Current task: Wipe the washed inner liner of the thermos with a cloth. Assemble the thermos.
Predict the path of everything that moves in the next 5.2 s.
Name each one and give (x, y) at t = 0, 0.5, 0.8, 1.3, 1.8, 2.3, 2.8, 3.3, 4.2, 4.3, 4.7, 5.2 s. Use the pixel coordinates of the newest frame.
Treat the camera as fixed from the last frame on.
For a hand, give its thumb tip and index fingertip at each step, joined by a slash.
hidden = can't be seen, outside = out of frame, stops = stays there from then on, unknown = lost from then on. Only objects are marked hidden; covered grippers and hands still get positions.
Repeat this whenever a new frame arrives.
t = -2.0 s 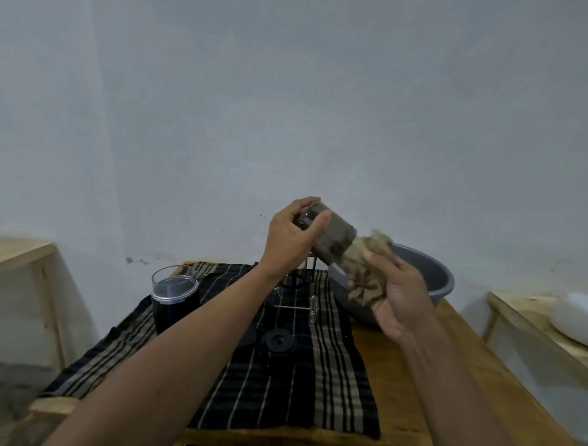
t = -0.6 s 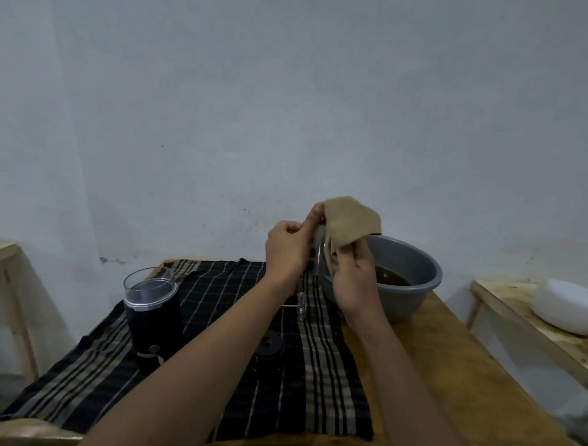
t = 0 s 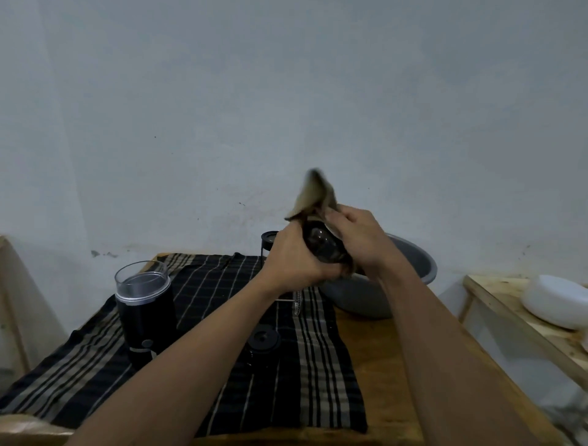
smoky translucent thermos liner cup: (323, 242) (327, 242) (307, 231) (299, 228) (313, 233) (305, 237) (243, 257) (222, 279) (204, 302) (204, 302) (204, 302) hidden
beige wiping cloth: (314, 196) (321, 209) (332, 226) (332, 243) (313, 289) (331, 288) (334, 321) (333, 325) (342, 344) stops
black thermos body with clear top: (147, 315) (147, 315) (147, 315) (147, 315) (147, 315) (147, 315) (147, 315) (147, 315) (147, 315) (147, 315) (173, 295) (212, 267)
black cylindrical thermos insert: (264, 345) (264, 345) (264, 345) (264, 345) (264, 345) (264, 345) (264, 345) (264, 345) (254, 353) (255, 351) (247, 314) (260, 299)
left hand: (345, 267)/(325, 230) (346, 264)/(333, 234) (320, 214)/(327, 221) (300, 209)/(302, 229) (318, 217)/(314, 230) (323, 226)/(291, 228) (261, 269)/(232, 246) (228, 292)/(198, 270) (201, 282)/(117, 236) (195, 307)/(109, 261) (163, 268)/(174, 286) (209, 235)/(226, 252)
right hand: (329, 207)/(313, 215) (338, 200)/(316, 221) (348, 212)/(324, 223) (336, 236)/(323, 248) (299, 264)/(299, 250) (327, 270)/(320, 259) (312, 332)/(323, 328) (311, 327)/(323, 340) (233, 369)/(265, 313) (238, 363)/(267, 310) (234, 318)/(254, 279) (233, 310)/(264, 273)

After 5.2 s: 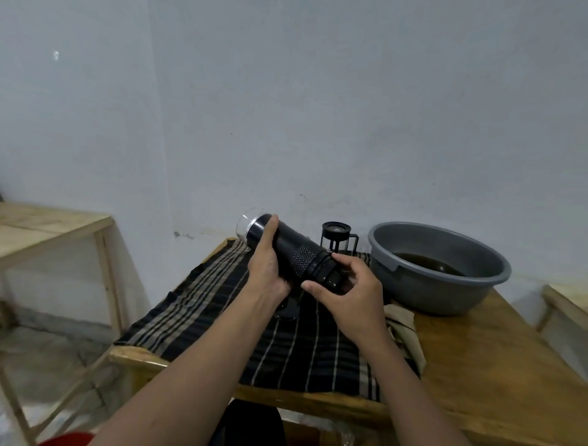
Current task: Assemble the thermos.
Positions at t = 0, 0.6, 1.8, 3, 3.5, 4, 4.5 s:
smoky translucent thermos liner cup: hidden hidden hidden (300, 251) (323, 276) (317, 272) (251, 295)
black thermos body with clear top: (284, 246) (303, 232) (284, 225) (238, 220) (285, 218) (280, 209) (251, 236)
black cylindrical thermos insert: (331, 274) (337, 277) (304, 280) (275, 238) hidden hidden hidden
left hand: (286, 216)/(295, 235) (301, 213)/(305, 222) (296, 207)/(288, 205) (233, 187)/(235, 203) (295, 198)/(293, 201) (296, 191)/(279, 189) (272, 227)/(246, 212)
right hand: (305, 283)/(331, 255) (333, 270)/(338, 262) (311, 255)/(285, 266) (316, 233)/(297, 249) (337, 252)/(304, 273) (334, 246)/(297, 259) (276, 314)/(288, 299)

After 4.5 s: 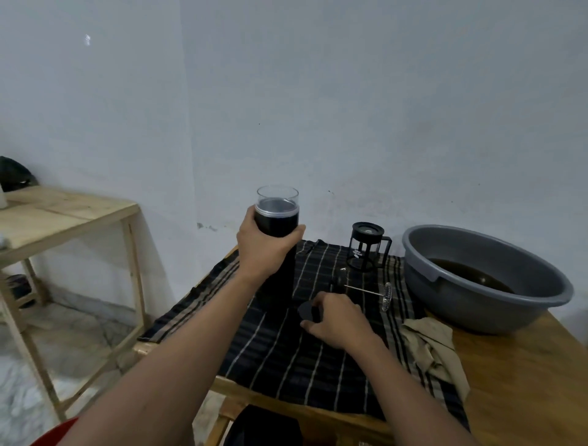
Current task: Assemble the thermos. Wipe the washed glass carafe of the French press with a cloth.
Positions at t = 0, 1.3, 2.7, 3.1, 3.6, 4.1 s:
smoky translucent thermos liner cup: (275, 296) (294, 239) (294, 239) (294, 239) (294, 239) hidden
black thermos body with clear top: (277, 234) (298, 198) stops
flat round black thermos lid: (309, 311) (297, 172) stops
glass French press carafe with black frame: (367, 246) (367, 246) (367, 246) (367, 246) (363, 232) (307, 230)
left hand: (303, 228)/(275, 210) (306, 254)/(260, 212) (295, 223)/(275, 206) (363, 230)/(348, 209) (370, 234)/(354, 199) (320, 230)/(291, 213)
right hand: (302, 320)/(314, 304) (295, 187)/(291, 181) (315, 197)/(309, 205) (392, 214)/(389, 225) (393, 206)/(375, 222) (396, 243)/(393, 258)

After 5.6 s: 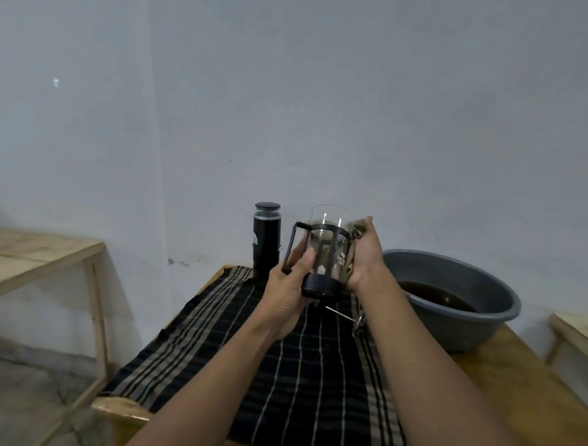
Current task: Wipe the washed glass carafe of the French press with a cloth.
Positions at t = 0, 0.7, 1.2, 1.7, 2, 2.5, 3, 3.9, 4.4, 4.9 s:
beige wiping cloth: (353, 241) (309, 246) (313, 251) (341, 213) (303, 249) (326, 262) (331, 238) (329, 264) (333, 267) (329, 237)
glass French press carafe with black frame: (326, 254) (292, 260) (292, 249) (298, 247) (287, 250) (290, 251) (303, 255) (312, 277) (305, 276) (288, 252)
left hand: (318, 253)/(324, 242) (320, 252)/(299, 247) (305, 225)/(304, 237) (324, 262)/(299, 251) (308, 269)/(291, 250) (305, 268)/(288, 233) (329, 254)/(309, 255) (312, 230)/(320, 250) (314, 241)/(314, 257) (306, 227)/(287, 236)
right hand: (367, 213)/(325, 224) (325, 224)/(296, 241) (324, 230)/(307, 247) (359, 195)/(342, 198) (302, 254)/(303, 249) (329, 256)/(331, 265) (337, 232)/(328, 227) (340, 243)/(321, 253) (342, 243)/(317, 251) (309, 265)/(307, 263)

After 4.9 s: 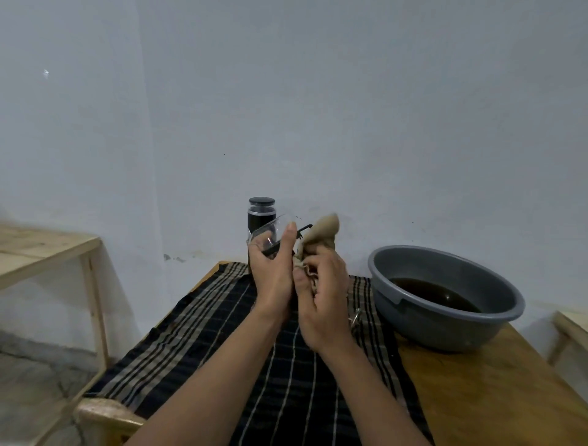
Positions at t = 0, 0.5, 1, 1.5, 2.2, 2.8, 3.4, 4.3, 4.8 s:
beige wiping cloth: (320, 235) (321, 273) (301, 307) (328, 280) (351, 214) (326, 283) (303, 257) (295, 244) (289, 241)
glass French press carafe with black frame: (278, 250) (279, 247) (266, 240) (283, 264) (311, 266) (317, 280) (304, 258) (299, 247) (293, 245)
left hand: (296, 224)/(278, 232) (274, 215)/(259, 219) (274, 216)/(249, 211) (297, 232)/(302, 239) (337, 284)/(313, 244) (334, 293)/(342, 246) (288, 229)/(297, 238) (292, 221)/(296, 224) (284, 212)/(293, 222)
right hand: (298, 264)/(297, 261) (340, 249)/(306, 250) (311, 254)/(294, 271) (329, 235)/(314, 243) (364, 190)/(362, 197) (300, 332)/(301, 264) (307, 308)/(319, 281) (290, 312)/(297, 277) (289, 309)/(296, 284)

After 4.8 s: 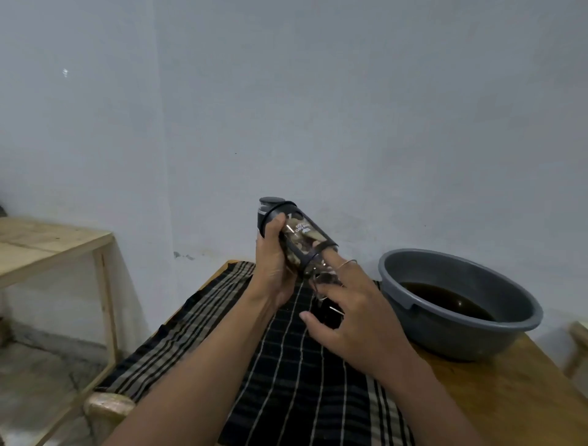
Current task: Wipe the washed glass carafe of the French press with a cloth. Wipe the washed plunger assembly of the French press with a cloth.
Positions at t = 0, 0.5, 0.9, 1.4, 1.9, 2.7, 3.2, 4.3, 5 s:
beige wiping cloth: (301, 243) (309, 252) (316, 257) (340, 274) (343, 270) (317, 288) (318, 300) (385, 295) (377, 294)
glass French press carafe with black frame: (304, 246) (303, 246) (297, 242) (312, 249) (308, 268) (288, 298) (290, 309) stops
metal French press plunger with black lid: (334, 310) (334, 310) (334, 310) hidden hidden hidden hidden (392, 331) (376, 325)
left hand: (297, 213)/(304, 223) (290, 207)/(295, 219) (304, 215)/(302, 220) (332, 242)/(310, 230) (324, 249)/(303, 245) (263, 296)/(271, 297) (256, 285)/(269, 301) (380, 326)/(378, 332) (362, 299)/(393, 314)
right hand: (300, 312)/(307, 287) (322, 310)/(303, 280) (314, 320)/(308, 274) (337, 262)/(335, 248) (340, 257)/(341, 265) (315, 257)/(308, 273) (317, 273)/(310, 289) (376, 275)/(380, 270) (371, 284)/(377, 292)

